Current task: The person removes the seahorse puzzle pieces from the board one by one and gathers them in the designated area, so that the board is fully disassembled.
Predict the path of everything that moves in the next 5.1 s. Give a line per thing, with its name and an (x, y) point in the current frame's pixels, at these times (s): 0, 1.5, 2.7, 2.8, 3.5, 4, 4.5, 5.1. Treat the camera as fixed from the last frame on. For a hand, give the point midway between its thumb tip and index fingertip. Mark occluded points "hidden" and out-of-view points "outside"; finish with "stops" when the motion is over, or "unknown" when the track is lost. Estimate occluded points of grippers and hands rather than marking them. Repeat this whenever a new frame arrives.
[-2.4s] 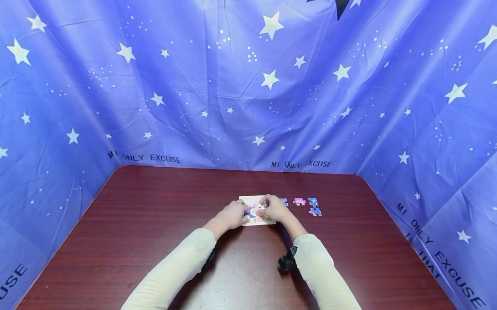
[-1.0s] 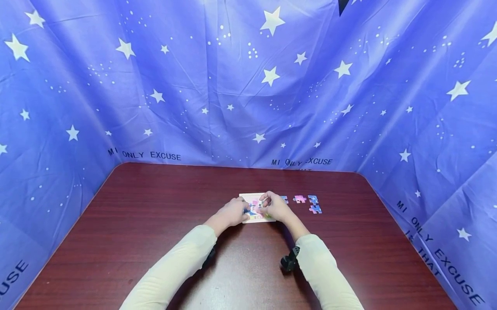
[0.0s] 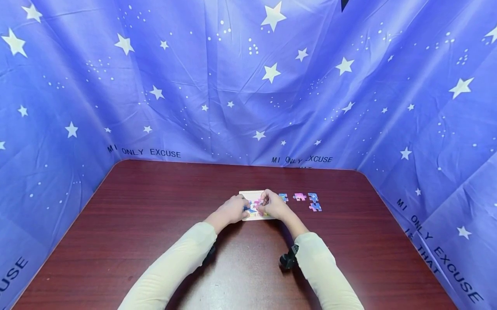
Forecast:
pink puzzle piece: (256, 204) (259, 206) (261, 202) (261, 202) (264, 195) (270, 195) (278, 198) (288, 202)
right hand: (264, 206) (262, 211) (262, 205) (262, 205) (267, 199) (273, 199) (281, 202) (293, 206)

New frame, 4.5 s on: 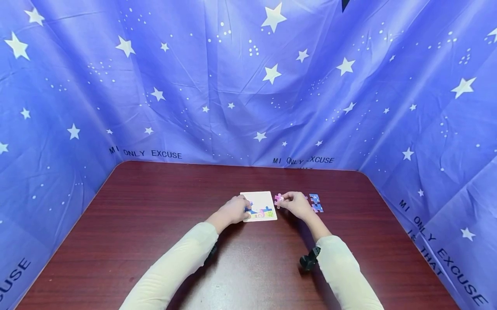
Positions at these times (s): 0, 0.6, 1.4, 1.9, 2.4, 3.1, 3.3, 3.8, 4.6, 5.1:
pink puzzle piece: (279, 199) (289, 203) (299, 208) (302, 209) (303, 208) (303, 208) (303, 208) (304, 208) hidden hidden
right hand: (282, 203) (294, 207) (305, 212) (307, 212) (309, 210) (307, 212) (307, 211) (308, 211) (302, 207) (283, 205)

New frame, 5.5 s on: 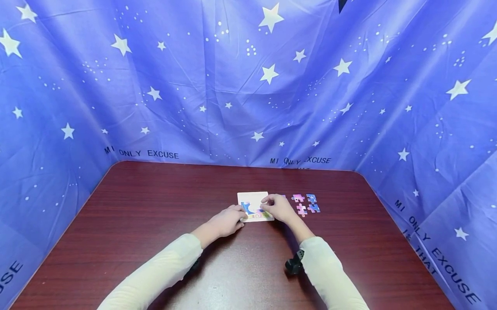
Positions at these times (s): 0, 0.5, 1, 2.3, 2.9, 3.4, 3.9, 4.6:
blue edge puzzle piece: (245, 207) (245, 207) (246, 207) (246, 206) (246, 206) (248, 203) (251, 201) (259, 200)
right hand: (265, 206) (255, 207) (252, 205) (254, 205) (254, 205) (256, 203) (258, 200) (267, 199)

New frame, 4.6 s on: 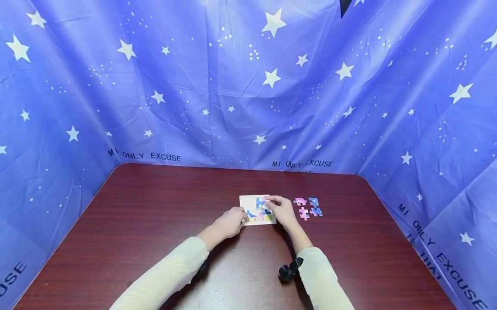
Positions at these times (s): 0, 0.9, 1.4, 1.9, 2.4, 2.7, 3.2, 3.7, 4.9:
blue edge puzzle piece: (261, 203) (275, 208) (281, 211) stops
right hand: (269, 202) (282, 206) (288, 208) (292, 212) (294, 213) (293, 212) stops

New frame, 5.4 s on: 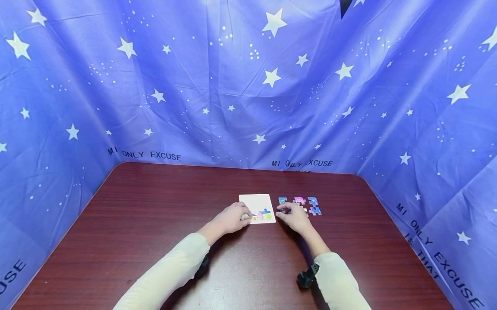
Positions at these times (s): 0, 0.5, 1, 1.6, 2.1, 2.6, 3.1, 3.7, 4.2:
right hand: (281, 213) (275, 214) (273, 215) (274, 215) (273, 215) (272, 217) (271, 217) (273, 215) (273, 213)

